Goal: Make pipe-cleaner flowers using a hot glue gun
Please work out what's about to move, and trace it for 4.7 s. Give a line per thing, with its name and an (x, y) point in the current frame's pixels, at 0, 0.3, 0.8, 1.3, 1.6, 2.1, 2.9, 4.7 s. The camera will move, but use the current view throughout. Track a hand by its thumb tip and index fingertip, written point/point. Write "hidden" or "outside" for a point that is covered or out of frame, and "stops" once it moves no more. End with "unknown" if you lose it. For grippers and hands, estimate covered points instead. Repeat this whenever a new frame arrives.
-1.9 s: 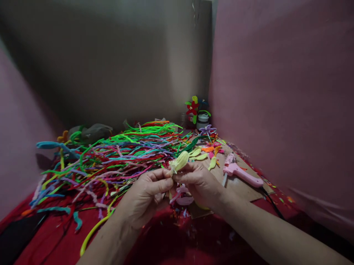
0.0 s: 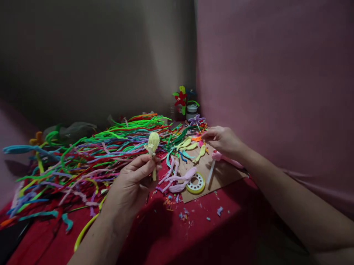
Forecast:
pink hot glue gun: (224, 158) (224, 158) (224, 158) (224, 158) (224, 158) (223, 154) (172, 138) (171, 150)
pale yellow pipe-cleaner flower on a stem: (152, 148) (152, 148) (150, 148) (159, 152) (159, 152) (151, 148) (122, 142) (133, 144)
pale yellow pipe-cleaner petal: (202, 151) (201, 147) (193, 139) (171, 152) (177, 154) (174, 145) (124, 141) (132, 144)
left hand: (158, 162)/(153, 159) (156, 161)/(153, 159) (155, 162)/(152, 158) (165, 168)/(163, 167) (164, 167)/(162, 168) (158, 162)/(155, 161) (132, 151)/(131, 153) (140, 154)/(142, 156)
right hand: (206, 142)/(200, 143) (203, 148)/(199, 148) (198, 136)/(196, 138) (184, 151)/(178, 157) (190, 156)/(183, 152) (227, 159)/(222, 150) (173, 150)/(182, 160) (175, 162)/(167, 156)

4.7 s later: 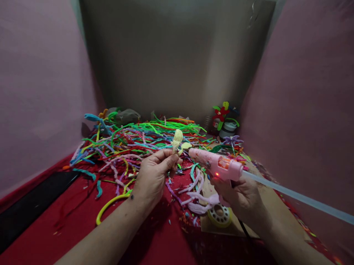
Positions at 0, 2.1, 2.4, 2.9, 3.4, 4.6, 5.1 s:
pink hot glue gun: (219, 166) (248, 178) (265, 196) (287, 204) stops
pale yellow pipe-cleaner flower on a stem: (176, 144) (175, 140) (178, 143) (188, 150) (189, 154) (194, 163) (197, 161)
pale yellow pipe-cleaner petal: (186, 146) (188, 142) (192, 144) (205, 152) (227, 149) (206, 157) (207, 156)
left hand: (180, 156)/(180, 158) (181, 154)/(177, 154) (183, 157)/(179, 155) (194, 167)/(190, 169) (196, 171)/(192, 166) (196, 179)/(195, 175) (195, 173)/(195, 170)
right hand: (213, 179)/(203, 168) (244, 194)/(242, 182) (268, 203)/(261, 187) (220, 181)/(211, 179) (207, 162)/(208, 170) (194, 170)/(188, 173) (196, 173)/(191, 177)

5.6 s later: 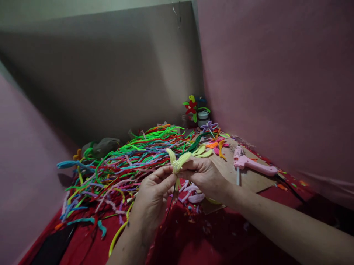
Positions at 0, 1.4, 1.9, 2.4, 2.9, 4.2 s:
pale yellow pipe-cleaner flower on a stem: (176, 166) (178, 163) (177, 164) (160, 158) (160, 157) (179, 165)
pale yellow pipe-cleaner petal: (185, 158) (184, 155) (183, 155) (164, 148) (165, 148) (185, 155)
pale yellow pipe-cleaner petal: (206, 154) (206, 154) (206, 154) (206, 154) (206, 154) (194, 161)
left hand: (179, 175)/(179, 167) (182, 172)/(186, 170) (182, 177)/(186, 185) (167, 168)/(167, 170) (165, 165)/(167, 169) (185, 174)/(189, 178)
right hand: (177, 174)/(172, 175) (178, 172)/(179, 174) (179, 174)/(176, 181) (197, 169)/(191, 163) (203, 143)/(206, 148) (197, 163)/(191, 161)

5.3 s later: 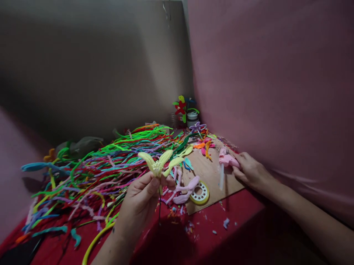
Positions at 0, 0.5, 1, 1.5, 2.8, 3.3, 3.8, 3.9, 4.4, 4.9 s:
pink hot glue gun: (230, 160) (200, 141) (164, 155) (167, 157) (164, 160) (169, 158) (174, 155) (175, 155) (226, 163) (220, 167)
pale yellow pipe-cleaner flower on a stem: (157, 169) (137, 162) (121, 159) (130, 159) (132, 159) (131, 159) (130, 159) (129, 159) (130, 158) (135, 161)
pale yellow pipe-cleaner petal: (165, 158) (144, 150) (126, 147) (135, 148) (137, 149) (137, 149) (135, 149) (135, 149) (135, 148) (142, 150)
pale yellow pipe-cleaner petal: (176, 162) (157, 157) (137, 156) (142, 158) (143, 159) (143, 159) (143, 158) (143, 158) (147, 156) (154, 159)
left hand: (161, 178)/(167, 182) (142, 172)/(147, 177) (129, 165)/(133, 171) (136, 166)/(140, 170) (136, 166)/(142, 172) (137, 166)/(142, 171) (136, 166)/(140, 170) (136, 166)/(140, 170) (137, 166)/(139, 171) (141, 171)/(147, 177)
right hand: (235, 165)/(229, 157) (208, 155)/(204, 158) (178, 167)/(181, 173) (179, 169)/(184, 175) (177, 170)/(189, 179) unknown

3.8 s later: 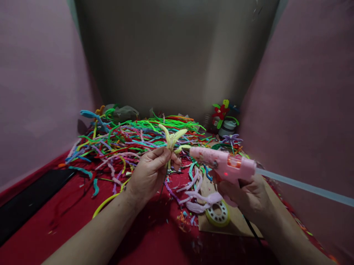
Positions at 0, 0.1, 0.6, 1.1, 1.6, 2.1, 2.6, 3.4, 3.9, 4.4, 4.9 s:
pink hot glue gun: (233, 162) (234, 162) (270, 197) (292, 206) stops
pale yellow pipe-cleaner flower on a stem: (170, 142) (170, 142) (173, 142) (181, 147) (188, 154) (186, 153) (189, 158) (193, 159) (197, 165) (196, 161) (185, 150)
pale yellow pipe-cleaner petal: (179, 134) (179, 134) (182, 133) (192, 138) (200, 145) (193, 143) (195, 147) (194, 147) (197, 149) (198, 147) (187, 137)
pale yellow pipe-cleaner petal: (185, 147) (185, 147) (192, 147) (203, 154) (211, 156) (216, 156) (207, 154) (206, 152) (210, 155) (209, 155) (198, 143)
left hand: (174, 152)/(176, 157) (174, 152)/(176, 157) (176, 152)/(177, 158) (185, 161)/(186, 169) (193, 167)/(197, 177) (190, 165)/(192, 167) (191, 168)/(195, 173) (197, 171)/(203, 165) (201, 178)/(206, 172) (199, 175)/(194, 177) (190, 164)/(185, 164)

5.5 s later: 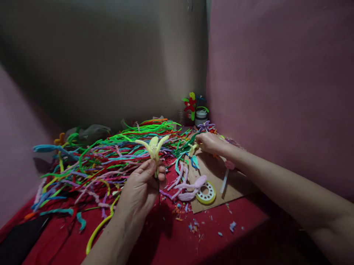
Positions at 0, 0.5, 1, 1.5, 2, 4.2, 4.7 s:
pink hot glue gun: (230, 164) (230, 164) (230, 164) (236, 162) (241, 154) hidden (196, 157)
pale yellow pipe-cleaner flower on a stem: (154, 152) (158, 155) (170, 159) (168, 159) (162, 155) (150, 152) (150, 152)
pale yellow pipe-cleaner petal: (154, 142) (159, 143) (173, 148) (170, 148) (164, 145) (149, 144) (149, 143)
pale yellow pipe-cleaner petal: (163, 141) (165, 145) (179, 151) (177, 151) (171, 146) (158, 142) (158, 142)
pale yellow pipe-cleaner petal: (194, 148) (191, 147) (190, 161) (189, 153) (179, 151) (152, 151) (152, 152)
left hand: (160, 160)/(159, 162) (167, 162)/(167, 160) (174, 167)/(178, 170) (170, 167)/(174, 168) (166, 164)/(169, 163) (154, 159)/(156, 162) (154, 159)/(157, 163)
right hand: (201, 145)/(198, 146) (195, 145)/(193, 146) (196, 164)/(188, 162) (242, 167)/(238, 154) (239, 165)/(236, 156) unknown

